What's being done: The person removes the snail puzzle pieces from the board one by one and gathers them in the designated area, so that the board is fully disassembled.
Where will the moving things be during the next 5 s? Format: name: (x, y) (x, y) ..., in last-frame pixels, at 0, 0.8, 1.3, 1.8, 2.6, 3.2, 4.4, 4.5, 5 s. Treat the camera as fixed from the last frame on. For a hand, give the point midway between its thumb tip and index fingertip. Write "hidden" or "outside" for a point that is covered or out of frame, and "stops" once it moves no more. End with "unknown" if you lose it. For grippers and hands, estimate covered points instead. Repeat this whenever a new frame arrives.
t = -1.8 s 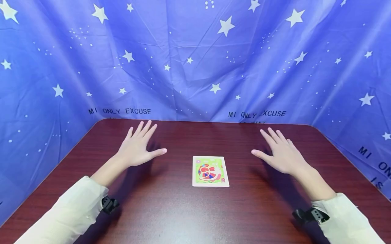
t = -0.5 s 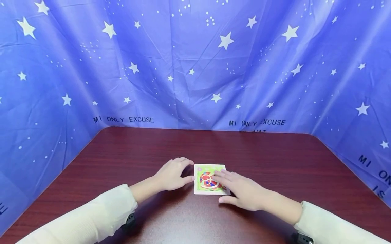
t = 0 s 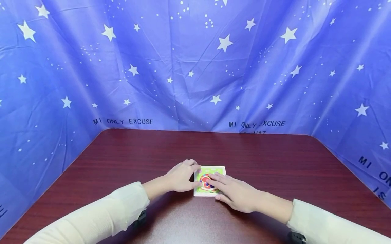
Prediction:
green corner puzzle piece with pink flower: (202, 171) (202, 171) (200, 177) (200, 177) (201, 176) (205, 176) (197, 172) (194, 171) (177, 164)
left hand: (203, 178) (202, 186) (202, 181) (203, 179) (204, 179) (206, 179) (197, 171) (194, 169) (177, 162)

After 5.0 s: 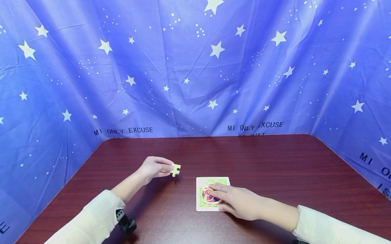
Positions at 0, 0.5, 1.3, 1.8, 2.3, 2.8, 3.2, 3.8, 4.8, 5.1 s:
green corner puzzle piece with pink flower: (175, 169) (158, 169) (155, 173) stops
left hand: (175, 167) (159, 167) (154, 173) (155, 173) (155, 174) (155, 171) (168, 171) (201, 179) (211, 184) (211, 183)

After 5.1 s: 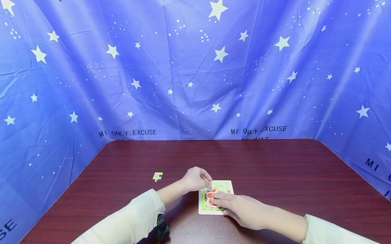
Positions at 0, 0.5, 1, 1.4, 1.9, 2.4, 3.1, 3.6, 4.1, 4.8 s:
green edge puzzle piece with two tabs: (214, 186) (214, 185) (215, 186) (215, 185) (215, 185) (216, 184) (203, 177) (182, 174) (175, 175) (175, 176)
left hand: (214, 186) (214, 187) (215, 187) (215, 187) (216, 186) (217, 183) (202, 175) (181, 173) (174, 174) (173, 175)

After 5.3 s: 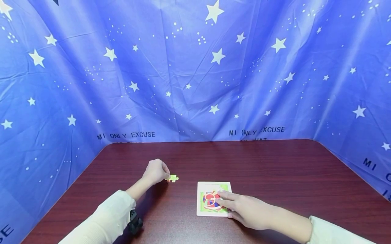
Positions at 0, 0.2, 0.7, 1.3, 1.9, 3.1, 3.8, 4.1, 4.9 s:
left hand: (171, 177) (172, 174) (193, 175) (221, 183) (227, 188) stops
right hand: (224, 210) (224, 210) (225, 211) (229, 211) (229, 216) stops

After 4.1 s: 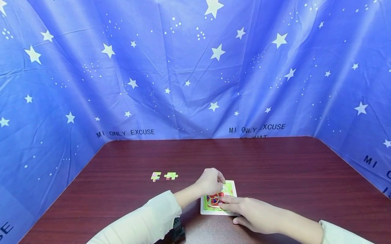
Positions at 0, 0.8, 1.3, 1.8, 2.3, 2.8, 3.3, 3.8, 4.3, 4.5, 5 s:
green and white corner puzzle piece: (228, 187) (228, 187) (228, 187) (228, 186) (224, 182) (204, 177) (189, 176) (188, 176) stops
left hand: (225, 186) (227, 184) (226, 187) (229, 185) (225, 180) (206, 174) (190, 173) (189, 174) (187, 174) (188, 174) (208, 188)

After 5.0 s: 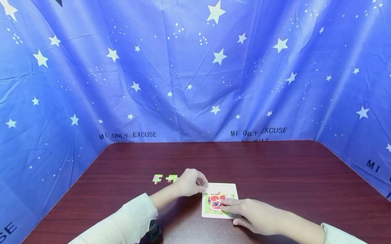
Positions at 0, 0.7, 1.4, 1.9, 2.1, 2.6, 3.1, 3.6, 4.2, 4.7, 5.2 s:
red and green snail shell puzzle piece: (211, 199) (211, 199) (211, 197) (211, 197) (211, 198) (211, 198) (211, 200) (210, 194) (190, 184) (167, 188) (155, 191)
left hand: (209, 190) (215, 201) (214, 200) (213, 200) (213, 201) (209, 202) (210, 204) (209, 198) (188, 187) (166, 191) (154, 193)

